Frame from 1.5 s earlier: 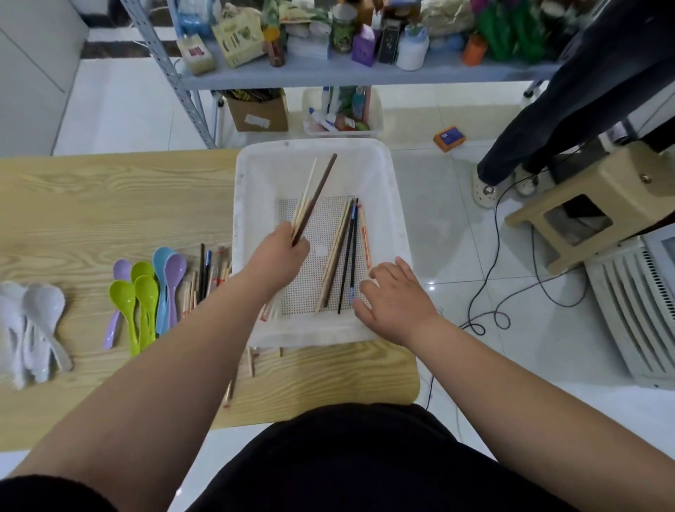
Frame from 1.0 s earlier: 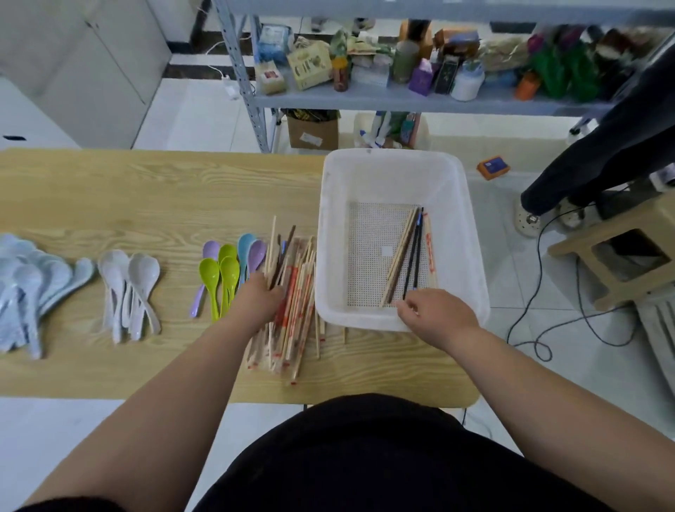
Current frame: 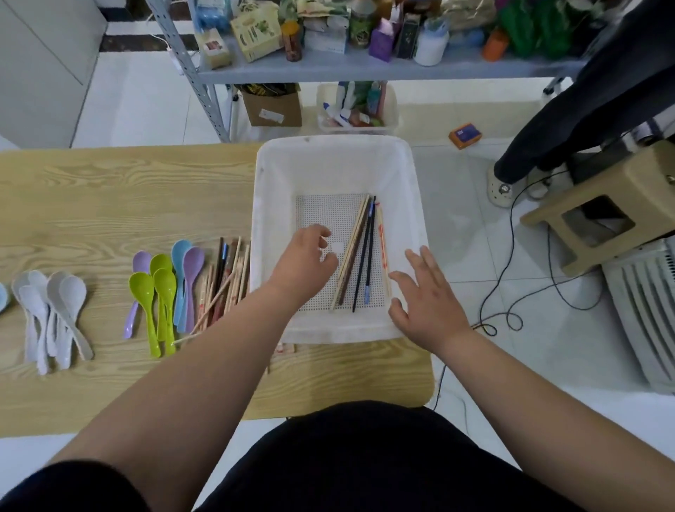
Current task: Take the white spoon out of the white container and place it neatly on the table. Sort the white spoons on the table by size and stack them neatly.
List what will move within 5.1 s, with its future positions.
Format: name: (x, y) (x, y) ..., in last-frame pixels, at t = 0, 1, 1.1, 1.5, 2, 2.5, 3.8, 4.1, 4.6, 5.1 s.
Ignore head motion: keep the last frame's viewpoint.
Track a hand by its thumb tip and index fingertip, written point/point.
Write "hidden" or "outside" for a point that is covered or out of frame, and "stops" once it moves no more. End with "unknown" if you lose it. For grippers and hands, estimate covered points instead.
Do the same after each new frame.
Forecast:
bunch of black and wooden chopsticks: (362, 251) (362, 240) (357, 239) (344, 259) (325, 228) (214, 294) (263, 321) stops
left hand: (331, 252)/(327, 233) (367, 267)/(344, 243) (354, 268)/(336, 249) (327, 273)/(322, 264) (319, 256)/(316, 256) (212, 317)/(206, 320) (257, 365)/(245, 322) (222, 471)/(203, 425) outside outside
right hand: (398, 298)/(396, 272) (399, 302)/(398, 275) (399, 304)/(397, 278) (378, 314)/(382, 298) (375, 306)/(381, 291) (336, 311)/(352, 325) (319, 355)/(306, 320) (276, 424)/(254, 398) outside outside

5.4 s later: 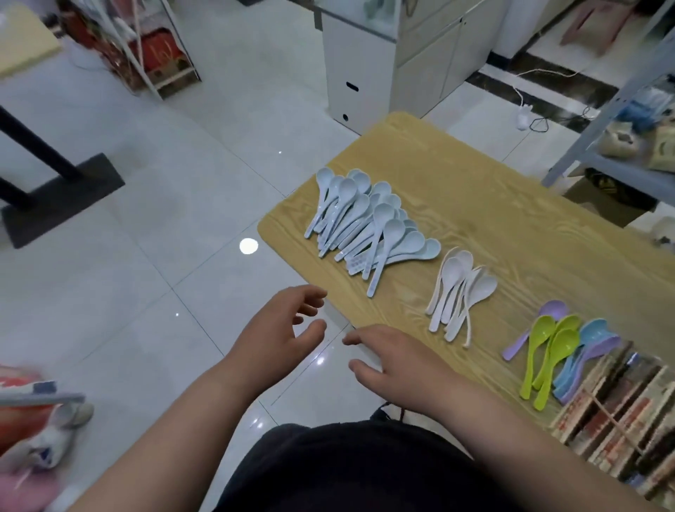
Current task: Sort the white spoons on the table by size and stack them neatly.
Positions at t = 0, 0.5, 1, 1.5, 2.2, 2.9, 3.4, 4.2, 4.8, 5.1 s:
bunch of bluish-white spoons: hidden hidden (366, 220) (376, 229) (326, 186) (267, 189) (271, 184) (408, 159) (422, 163) (423, 162)
left hand: (321, 320)/(325, 291) (310, 237)/(322, 222) (330, 191)/(334, 180) (352, 186)/(346, 185) (326, 150)/(329, 160) (290, 144)/(293, 160) (291, 148)/(294, 148) (388, 147)/(403, 143) (410, 153)/(416, 149) (410, 153)/(419, 142)
right hand: (352, 357)/(342, 333) (339, 236)/(341, 227) (369, 246)/(387, 243) (384, 257)/(401, 239) (331, 200)/(335, 185) (268, 181)/(274, 171) (272, 179)/(257, 199) (414, 170)/(422, 171) (435, 178)/(443, 170) (439, 176)/(449, 167)

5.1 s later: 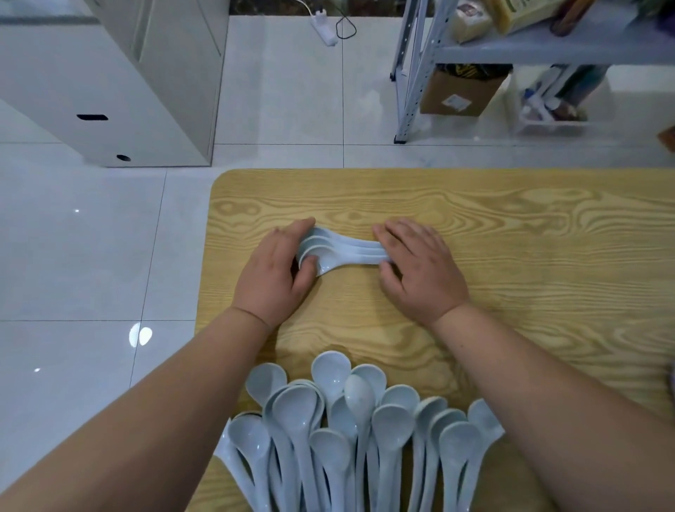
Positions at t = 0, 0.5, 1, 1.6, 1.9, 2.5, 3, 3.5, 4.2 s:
bunch of bluish-white spoons: (343, 251) (346, 249) (356, 256) stops
bunch of bluish-white spoons: hidden hidden (454, 493) (462, 483) (476, 483) outside outside outside outside
left hand: (313, 256)/(309, 221) (322, 261)/(298, 211) (305, 289)/(285, 233) (388, 404)/(389, 391) (385, 448)/(398, 445) outside outside outside outside/(354, 478)
right hand: (386, 259)/(380, 227) (376, 264)/(379, 224) (398, 312)/(402, 265) outside/(477, 460) outside/(483, 484) outside outside outside outside/(433, 477)

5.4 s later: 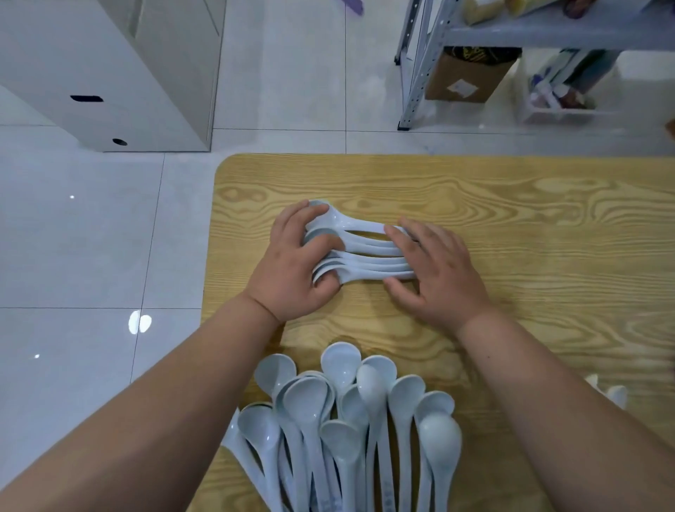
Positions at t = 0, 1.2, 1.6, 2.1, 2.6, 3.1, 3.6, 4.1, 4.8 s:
bunch of bluish-white spoons: (364, 268) (360, 255) (361, 263) (355, 266) (373, 268) stops
bunch of bluish-white spoons: (438, 459) (438, 459) (438, 459) (438, 459) (438, 459) (427, 446) (499, 499) outside outside
left hand: (335, 269)/(335, 248) (332, 261)/(326, 216) (325, 268)/(322, 215) (319, 272)/(312, 218) (367, 389)/(364, 357) (393, 402)/(384, 348) (403, 484)/(416, 453) outside outside
right hand: (389, 275)/(391, 227) (388, 262)/(394, 223) (386, 270)/(391, 226) (381, 271)/(388, 220) (442, 437)/(459, 372) (449, 489)/(455, 407) outside outside outside

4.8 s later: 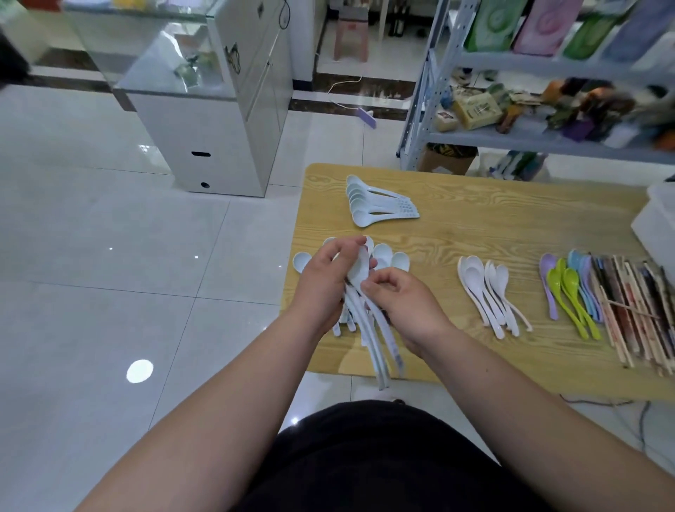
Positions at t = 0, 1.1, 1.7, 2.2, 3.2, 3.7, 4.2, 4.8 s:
bunch of bluish-white spoons: (366, 308) (370, 249) (393, 171) (374, 188) (375, 195) stops
left hand: (355, 245)/(366, 242) (347, 242)/(361, 229) (385, 218)/(371, 193) (376, 220)/(373, 183) (358, 207)/(354, 182) (360, 207)/(352, 181) (359, 207)/(352, 182) (361, 212)/(355, 186)
right hand: (361, 281)/(362, 286) (385, 255)/(398, 266) (404, 176)/(407, 179) (384, 188)/(379, 184) (385, 215)/(390, 192) (386, 216)/(391, 192) (385, 215)/(390, 193) (380, 220)/(384, 192)

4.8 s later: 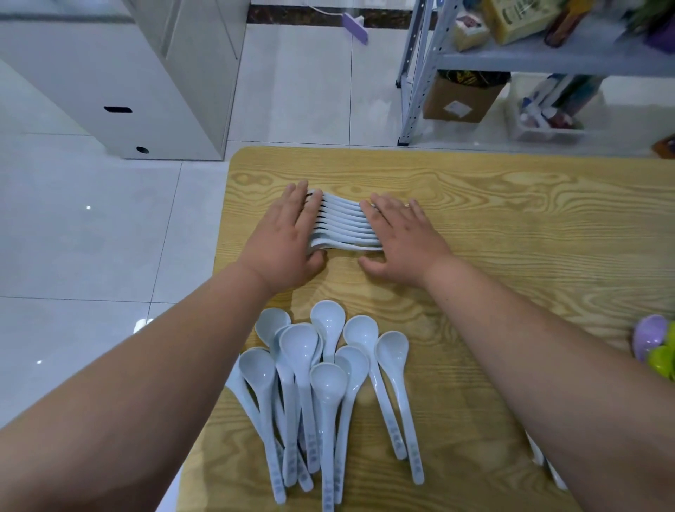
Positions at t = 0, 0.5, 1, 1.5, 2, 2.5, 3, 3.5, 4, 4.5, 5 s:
bunch of bluish-white spoons: (346, 223) (343, 223) (353, 221) (353, 221) (353, 221) (353, 221) (353, 221) (353, 221) (353, 221) (342, 225) (363, 231)
bunch of bluish-white spoons: (345, 240) (343, 244) (355, 246) (355, 246) (355, 246) (355, 246) (355, 246) (355, 246) (355, 246) (354, 249) (369, 264)
bunch of bluish-white spoons: (387, 385) (387, 385) (387, 385) (396, 373) (333, 470) outside outside (410, 486) (370, 396) (383, 220) (367, 147)
left hand: (322, 251)/(312, 197) (312, 254)/(313, 214) (301, 343)/(299, 313) (291, 355)/(290, 353) (251, 408)/(265, 403) (219, 501)/(216, 483) (264, 487)/(286, 464) (397, 439)/(387, 429) (328, 421)/(353, 386) (325, 223)/(311, 189) (338, 247)/(346, 222)
right hand: (358, 257)/(366, 200) (362, 253)/(361, 200) (377, 367)/(381, 328) (399, 421)/(402, 372) outside outside outside outside (415, 428)/(444, 432) (406, 235)/(400, 225) (382, 155)/(381, 142)

